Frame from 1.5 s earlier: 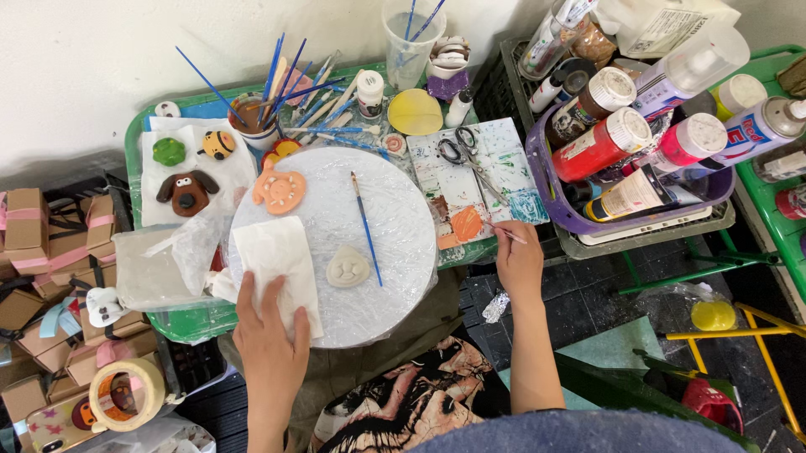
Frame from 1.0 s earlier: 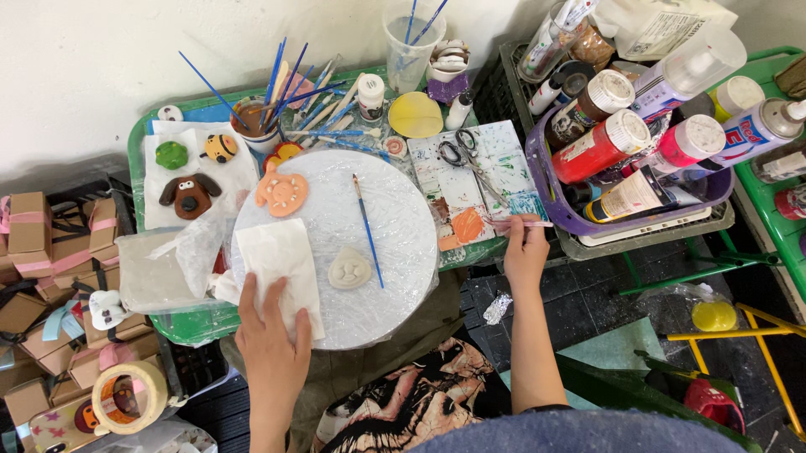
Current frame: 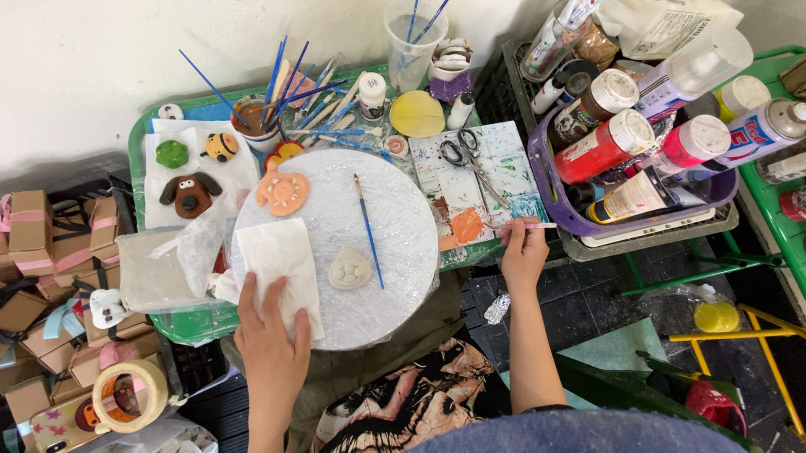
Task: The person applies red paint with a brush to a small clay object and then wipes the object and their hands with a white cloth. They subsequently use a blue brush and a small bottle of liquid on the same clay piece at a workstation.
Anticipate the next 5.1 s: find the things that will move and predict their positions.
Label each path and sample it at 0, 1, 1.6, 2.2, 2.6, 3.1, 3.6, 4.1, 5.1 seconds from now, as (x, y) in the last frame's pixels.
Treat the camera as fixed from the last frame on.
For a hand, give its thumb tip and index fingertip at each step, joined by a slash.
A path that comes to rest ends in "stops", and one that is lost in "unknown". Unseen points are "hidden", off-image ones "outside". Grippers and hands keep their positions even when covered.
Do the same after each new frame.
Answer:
pink-handled paint tool: (525, 226) (513, 229) (516, 228) (495, 231) (488, 229) (512, 230) (509, 233) (509, 230) (505, 224)
right hand: (518, 220)/(512, 225) (506, 224)/(506, 226) (509, 225)/(504, 229) (480, 232)/(490, 230) (479, 231)/(491, 234) (498, 220)/(510, 230) (505, 227)/(496, 229) (505, 227)/(497, 223) (500, 217)/(495, 214)

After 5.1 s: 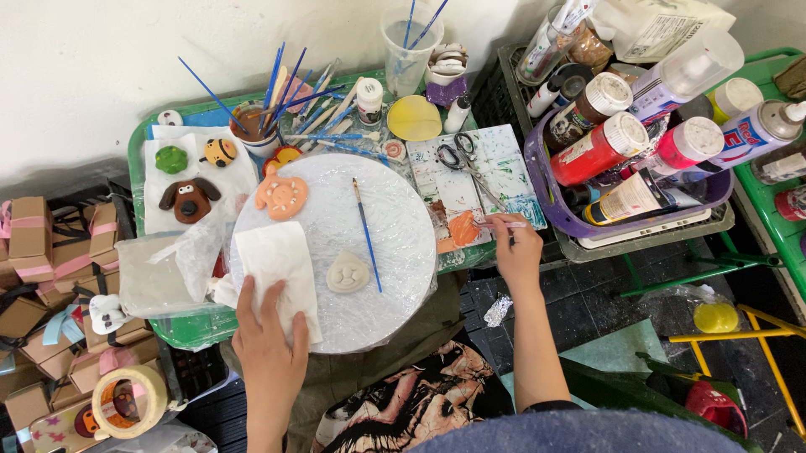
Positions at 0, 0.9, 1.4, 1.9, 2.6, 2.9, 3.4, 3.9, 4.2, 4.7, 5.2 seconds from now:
pink-handled paint tool: (502, 225) (511, 230) (498, 231) (500, 233) (479, 232) (478, 232) (490, 231) (302, 273) (316, 251) (322, 245) (311, 238)
white paper tissue: (278, 277) (278, 277) (278, 277) (278, 277) (278, 277) (278, 277) (278, 277) (287, 295) stops
right hand: (497, 218)/(492, 215) (508, 224)/(499, 218) (490, 228)/(492, 216) (497, 225)/(492, 219) (466, 231)/(469, 224) (468, 233)/(475, 229) (482, 231)/(484, 228) (295, 284)/(294, 277) (314, 263)/(299, 260) (321, 259)/(320, 254) (305, 261)/(299, 245)

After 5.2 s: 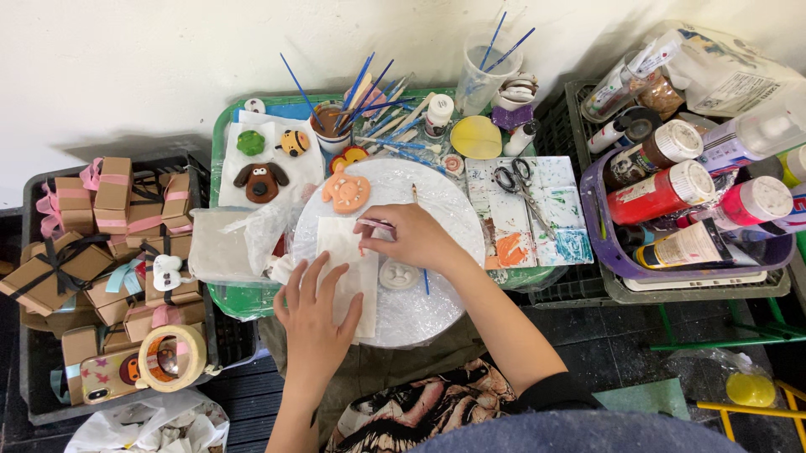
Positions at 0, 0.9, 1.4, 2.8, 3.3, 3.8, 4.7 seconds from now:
pink-handled paint tool: (374, 226) (432, 203) (550, 261) (554, 272) (560, 267) (550, 271) (540, 267)
left hand: (359, 298)/(344, 267) (364, 284)/(351, 255) (358, 277)/(343, 248) stops
right hand: (366, 247)/(362, 231) (418, 209)/(410, 206) (549, 260)/(548, 256) (550, 268)/(545, 264) (561, 265)/(558, 263) (547, 266)/(544, 264) (542, 267)/(541, 264)

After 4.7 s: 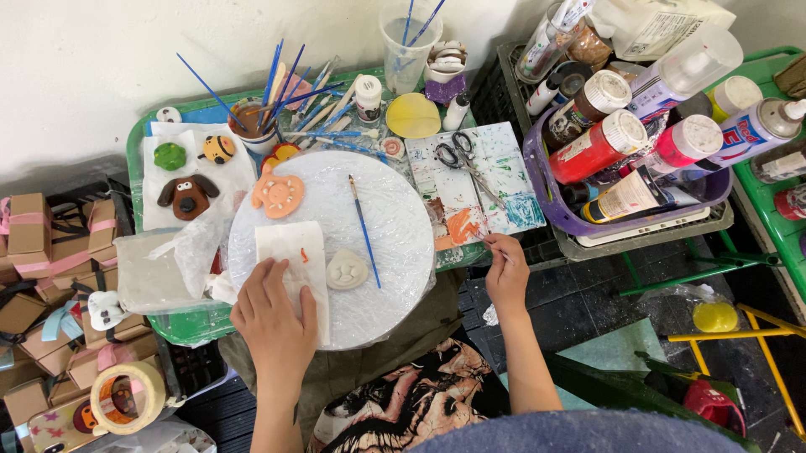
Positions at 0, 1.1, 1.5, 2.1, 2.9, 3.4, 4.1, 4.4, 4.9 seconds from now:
pink-handled paint tool: (495, 247) (504, 244) (503, 242) (508, 233) (505, 232) (506, 236) (512, 238) (522, 244) (514, 250)
right hand: (496, 246)/(495, 243) (509, 240)/(503, 236) (507, 239)/(502, 236) (510, 230)/(508, 227) (508, 227)/(505, 225) (506, 233)/(503, 230) (509, 235)/(508, 233) (524, 238)/(522, 235) (518, 244)/(513, 242)

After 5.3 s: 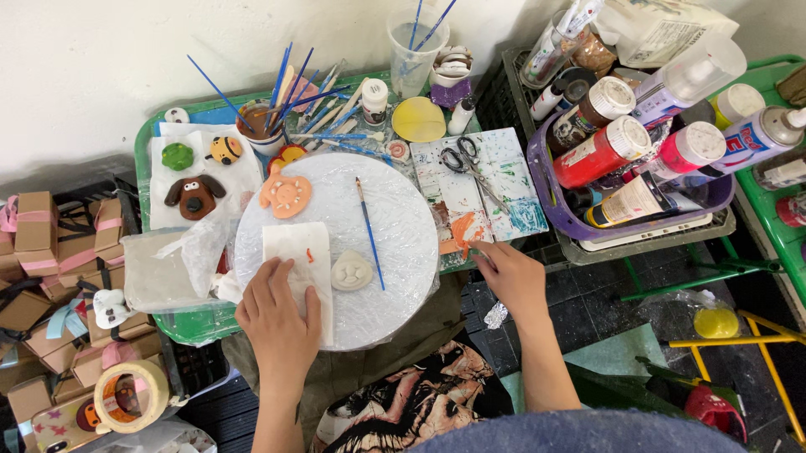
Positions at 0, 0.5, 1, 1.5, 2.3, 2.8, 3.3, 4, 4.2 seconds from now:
pink-handled paint tool: (484, 254) (488, 248) (491, 244) (496, 242) (481, 238) (489, 235) (311, 248) (326, 236) (314, 235)
left hand: (311, 291)/(287, 262) (310, 292)/(287, 263) (310, 291)/(287, 262) (310, 292)/(287, 263) (309, 292)/(286, 263) (308, 292)/(285, 263) (309, 298)/(284, 267) (286, 283)/(259, 254) (281, 260)/(255, 227)
right hand: (475, 257)/(474, 244) (473, 247)/(478, 242) (480, 247)/(477, 247) (476, 246)/(475, 238) (470, 242)/(478, 243) (466, 238)/(464, 236) (312, 257)/(312, 247) (314, 251)/(314, 245) (314, 247)/(300, 250)

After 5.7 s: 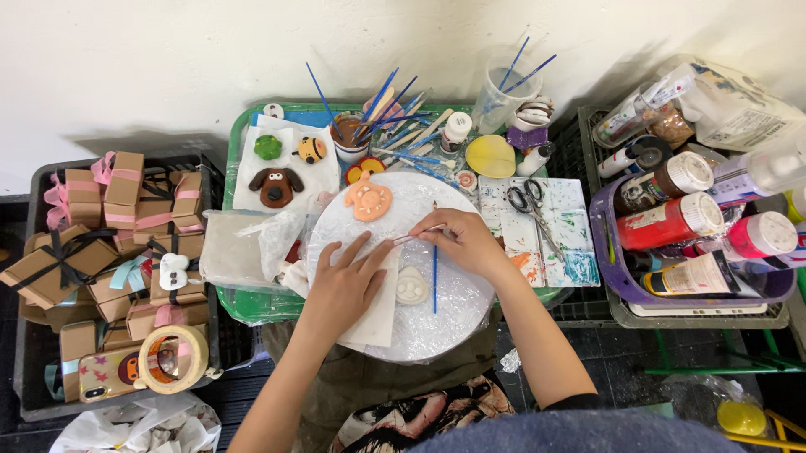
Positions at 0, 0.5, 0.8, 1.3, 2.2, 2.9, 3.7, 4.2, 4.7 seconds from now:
pink-handled paint tool: (422, 233) (428, 221) (417, 227) (423, 231) (416, 241) (409, 261) (482, 237) (571, 273) (561, 249)
white paper tissue: (374, 296) (378, 296) (371, 296) (367, 298) (372, 303) (374, 306) (367, 285) (377, 289) (358, 244)
left hand: (386, 273)/(389, 241) (383, 273)/(379, 241) (365, 262)/(358, 230) (364, 267)/(349, 227) (368, 265)/(372, 241) (369, 264)/(348, 256) (354, 232)/(352, 221) (382, 258)/(370, 229) (414, 281)/(414, 261)
right hand: (423, 236)/(417, 232) (445, 219)/(439, 215) (431, 231)/(424, 224) (443, 239)/(434, 232) (428, 249)/(423, 243) (429, 269)/(421, 264) (497, 236)/(495, 233) (574, 272)/(574, 267) (563, 248)/(559, 248)

